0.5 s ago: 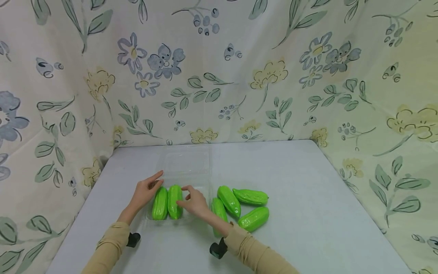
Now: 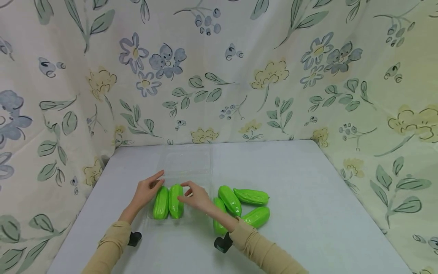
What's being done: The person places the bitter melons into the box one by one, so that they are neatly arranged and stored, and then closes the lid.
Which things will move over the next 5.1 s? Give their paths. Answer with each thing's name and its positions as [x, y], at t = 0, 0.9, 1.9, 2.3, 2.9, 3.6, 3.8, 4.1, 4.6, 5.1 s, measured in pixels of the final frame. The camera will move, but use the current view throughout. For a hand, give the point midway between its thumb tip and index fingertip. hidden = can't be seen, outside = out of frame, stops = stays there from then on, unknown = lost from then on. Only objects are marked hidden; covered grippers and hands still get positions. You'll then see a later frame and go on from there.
right hand: [178, 193] [181, 194] [205, 185] [220, 182] [235, 182] [247, 194] stops

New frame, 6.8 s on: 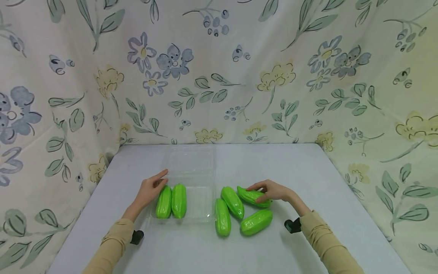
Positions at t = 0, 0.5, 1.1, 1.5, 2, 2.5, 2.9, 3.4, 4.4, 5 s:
green bitter melon: [255, 198] [254, 191] [261, 181] [264, 181] [264, 181] [261, 178] [255, 178] [248, 178] [228, 179] [220, 181]
right hand: [251, 198] [251, 188] [258, 176] [262, 175] [264, 175] [260, 172] [254, 172] [248, 171] [227, 172] [218, 174]

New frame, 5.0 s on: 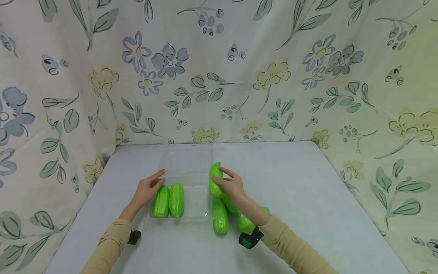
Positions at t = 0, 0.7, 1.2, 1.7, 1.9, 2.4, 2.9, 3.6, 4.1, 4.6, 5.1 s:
green bitter melon: [216, 180] [207, 182] [202, 185] [195, 188] [193, 190] [191, 195] [191, 197] stops
right hand: [215, 173] [206, 175] [200, 178] [194, 181] [192, 183] [189, 188] [189, 190] [187, 194] stops

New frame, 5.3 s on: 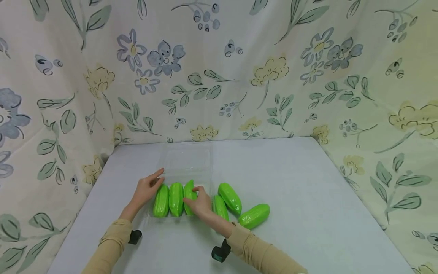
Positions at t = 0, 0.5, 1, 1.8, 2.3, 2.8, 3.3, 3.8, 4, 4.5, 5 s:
right hand: [187, 196] [189, 191] [203, 180] [231, 182] [250, 193] [255, 208] [255, 211] [255, 211] [255, 211] [253, 212] [252, 207]

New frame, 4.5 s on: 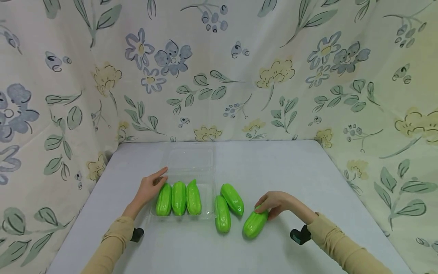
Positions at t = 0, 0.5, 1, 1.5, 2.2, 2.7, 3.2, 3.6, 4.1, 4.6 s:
green bitter melon: [256, 222] [256, 218] [257, 207] [259, 195] [260, 184] [260, 179] [257, 175] [250, 173] [242, 172] [228, 173]
right hand: [256, 213] [255, 209] [257, 196] [260, 184] [263, 173] [264, 169] [262, 165] [256, 163] [248, 162] [233, 163]

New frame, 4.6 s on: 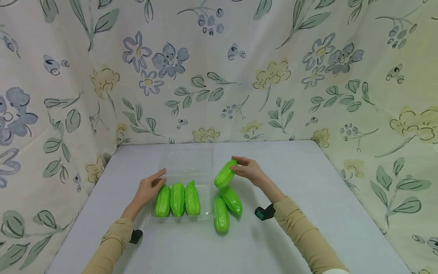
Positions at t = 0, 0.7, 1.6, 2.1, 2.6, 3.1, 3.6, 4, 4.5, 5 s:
green bitter melon: [226, 174] [210, 182] [205, 193] [205, 197] stops
right hand: [231, 164] [213, 170] [202, 181] [200, 186] [202, 188] [202, 189] [202, 189] [202, 189] [206, 180] [217, 177]

